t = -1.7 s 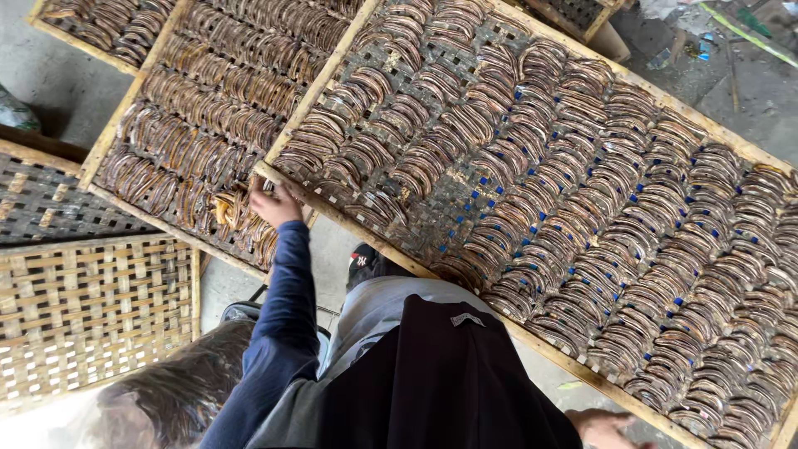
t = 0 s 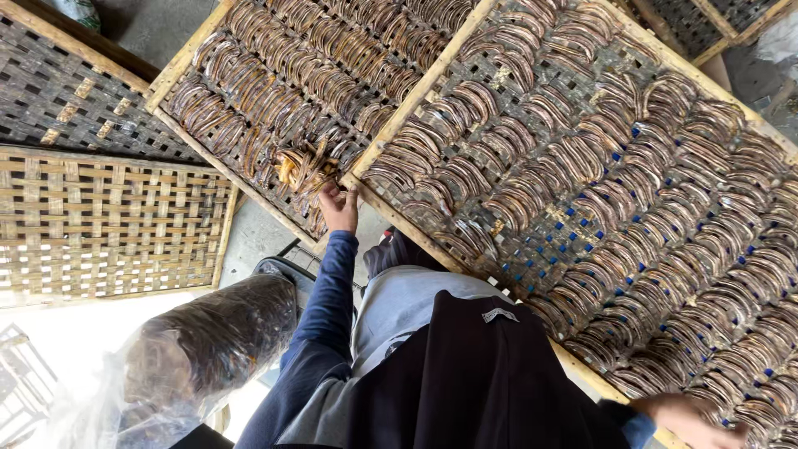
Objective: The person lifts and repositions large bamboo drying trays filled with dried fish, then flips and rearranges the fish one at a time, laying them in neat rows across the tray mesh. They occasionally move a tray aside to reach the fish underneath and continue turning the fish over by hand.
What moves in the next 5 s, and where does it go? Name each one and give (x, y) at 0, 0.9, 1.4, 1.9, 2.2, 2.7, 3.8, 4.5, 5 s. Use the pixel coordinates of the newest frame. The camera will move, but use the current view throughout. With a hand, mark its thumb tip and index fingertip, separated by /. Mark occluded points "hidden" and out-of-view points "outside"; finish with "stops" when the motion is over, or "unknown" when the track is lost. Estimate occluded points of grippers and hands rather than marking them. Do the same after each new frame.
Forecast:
left hand: (355, 179)/(330, 175) (363, 189)/(365, 180) (371, 177)/(370, 170) (409, 188)/(417, 172) (401, 203)/(411, 186) (391, 190)/(400, 177) (405, 182)/(406, 173) (404, 184)/(411, 177) (395, 183)/(403, 176)
right hand: (738, 422)/(755, 425) (393, 179)/(386, 168) (403, 184)/(398, 182) (421, 204)/(414, 195) (423, 212)/(409, 204) (418, 213)/(415, 204) (427, 189)/(428, 176) (419, 190)/(419, 185) (423, 199)/(424, 195)

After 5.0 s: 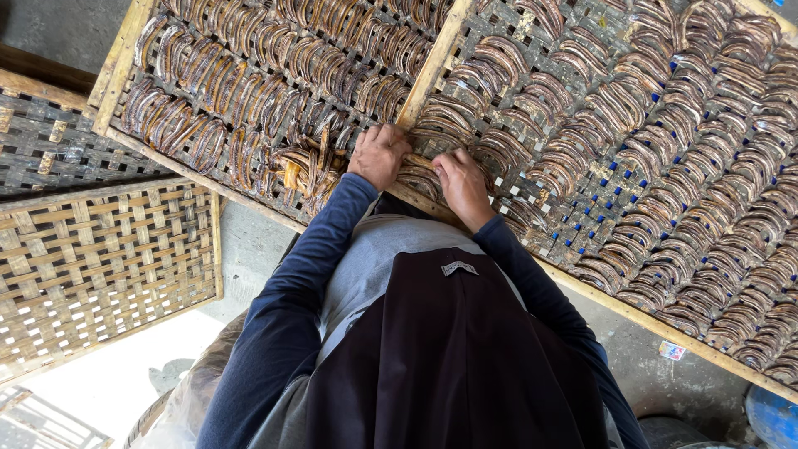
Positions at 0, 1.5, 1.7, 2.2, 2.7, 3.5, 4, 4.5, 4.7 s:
curved brown dried fish: hidden (410, 140) (431, 141) (431, 153) (426, 156) hidden hidden (429, 160) (429, 160)
curved brown dried fish: hidden hidden hidden hidden hidden hidden (421, 126) (440, 128) (428, 138)
left hand: (402, 158)/(409, 148) (399, 148)/(404, 136) (425, 142)/(431, 120) (421, 150)/(423, 139) (407, 149)/(409, 146) (421, 157)/(427, 143) (430, 165)/(443, 158) (401, 127)/(405, 116) (419, 113)/(433, 107)
right hand: (437, 170)/(437, 166) (420, 148)/(415, 140) (439, 149)/(440, 144) (446, 162)/(445, 160) (451, 171)/(447, 164) (431, 123)/(422, 101) (438, 123)/(421, 110) (439, 120)/(442, 115) (444, 138)/(443, 133)

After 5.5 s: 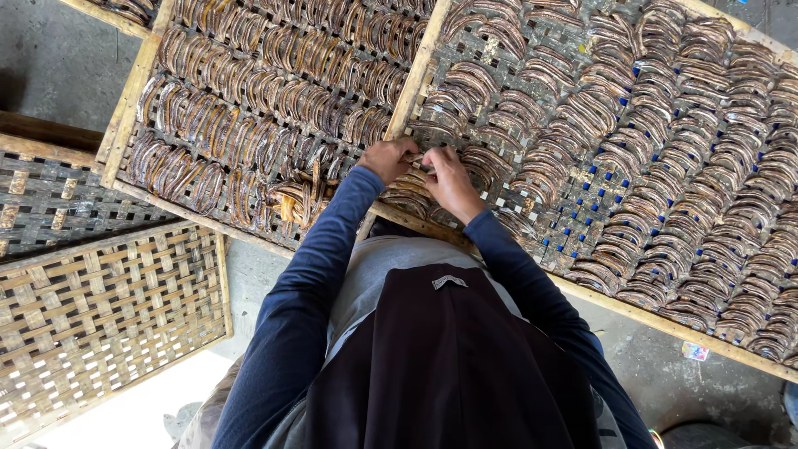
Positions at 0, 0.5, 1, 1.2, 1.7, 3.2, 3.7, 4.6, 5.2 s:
curved brown dried fish: (418, 166) (414, 182) (414, 182) hidden hidden hidden hidden hidden hidden
curved brown dried fish: hidden hidden hidden hidden hidden (432, 118) (416, 133) (422, 160) (421, 164)
left hand: (408, 167)/(415, 149) (406, 169)/(415, 151) (408, 169)/(411, 150) (404, 164)/(407, 152) (402, 156)/(400, 151) (405, 154)/(407, 140) (397, 135)/(398, 124) (409, 154)/(410, 148) (396, 146)/(400, 138)
right hand: (426, 180)/(427, 162) (435, 176)/(430, 163) (438, 170)/(439, 159) (430, 179)/(431, 169) (432, 194)/(438, 190) (418, 134)/(414, 110) (424, 130)/(425, 122) (435, 160)/(436, 157) (440, 120)/(434, 113)

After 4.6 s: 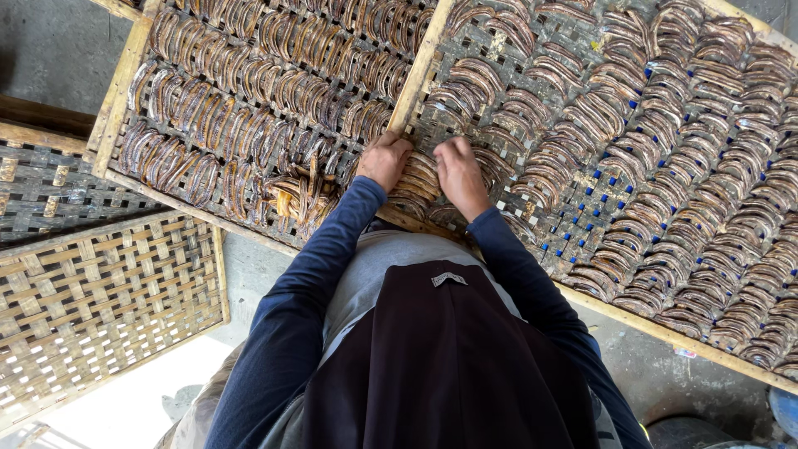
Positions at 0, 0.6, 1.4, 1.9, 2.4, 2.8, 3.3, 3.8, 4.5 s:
curved brown dried fish: hidden (449, 94) (431, 140) (426, 153) (428, 155) (428, 155) hidden hidden hidden
curved brown dried fish: hidden hidden hidden hidden hidden (458, 84) (426, 123) (428, 137) (429, 132)
left hand: (410, 148)/(411, 142) (397, 140)/(401, 132) (420, 142)/(429, 125) (408, 154)/(413, 142) (416, 152)/(420, 142) (408, 140)/(411, 130) (412, 118)/(417, 110) (418, 132)/(422, 121) (410, 134)/(423, 113)
right hand: (436, 156)/(437, 153) (443, 114)/(437, 106) (432, 150)/(437, 145) (438, 164)/(439, 159) (453, 132)/(451, 124) (446, 100)/(435, 88) (442, 130)/(441, 122) (442, 156)/(437, 144) (440, 139)/(442, 131)

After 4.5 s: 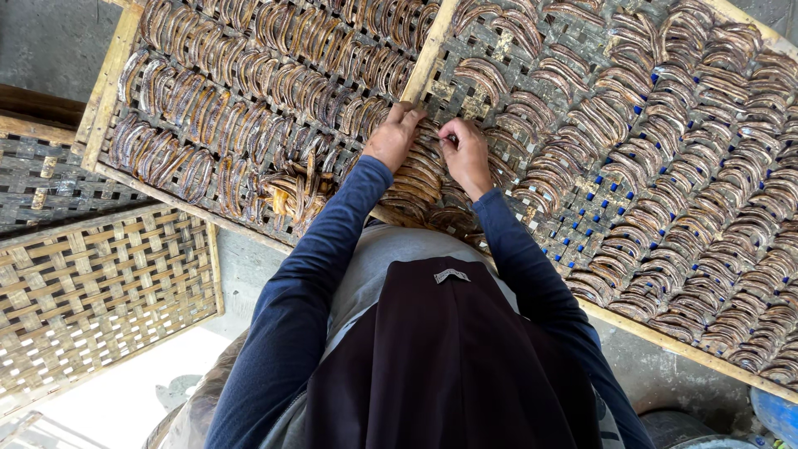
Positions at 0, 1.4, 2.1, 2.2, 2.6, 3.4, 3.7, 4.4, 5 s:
curved brown dried fish: (481, 72) (481, 72) (481, 72) (481, 72) (481, 72) (483, 72) (437, 86) (443, 110) (441, 110)
left hand: (410, 131)/(423, 110) (416, 134)/(420, 122) (414, 124)/(415, 119) (412, 121)/(413, 116) (412, 125)/(414, 117) (436, 127)/(452, 112) (417, 76)/(419, 69) (434, 107)/(439, 84) (426, 115)/(432, 76)
right hand: (440, 138)/(442, 129) (439, 125)/(438, 114) (440, 124)/(433, 118) (438, 125)/(430, 119) (461, 103)/(459, 88) (475, 81)/(467, 69) (450, 86)/(442, 75) (453, 115)/(456, 105) (458, 116)/(455, 103)

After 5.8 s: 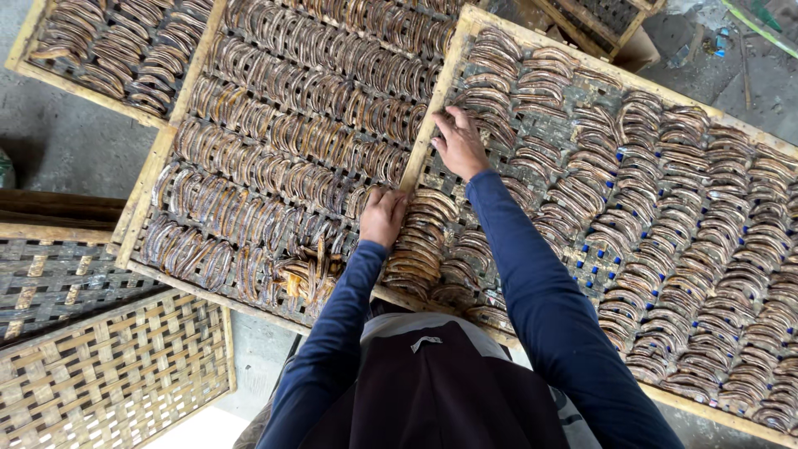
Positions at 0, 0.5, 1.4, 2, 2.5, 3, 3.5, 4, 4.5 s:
curved brown dried fish: (464, 118) (459, 107) (453, 107) (437, 101) (436, 94) (466, 116) (436, 172) (443, 176) (432, 178)
left hand: (407, 194)/(405, 187) (363, 227)/(361, 222) (357, 291)/(354, 286) (364, 307)/(360, 303) (371, 306)/(368, 301) (385, 244)/(382, 236) (437, 158)/(430, 139) (430, 172)/(433, 167) (410, 158)/(414, 147)
right hand: (426, 132)/(426, 103) (430, 128)/(433, 103) (428, 132)/(423, 116) (429, 120)/(413, 111) (422, 100)/(413, 89) (469, 114)/(474, 96) (441, 171)/(445, 158) (449, 174)/(455, 169) (441, 171)/(444, 164)

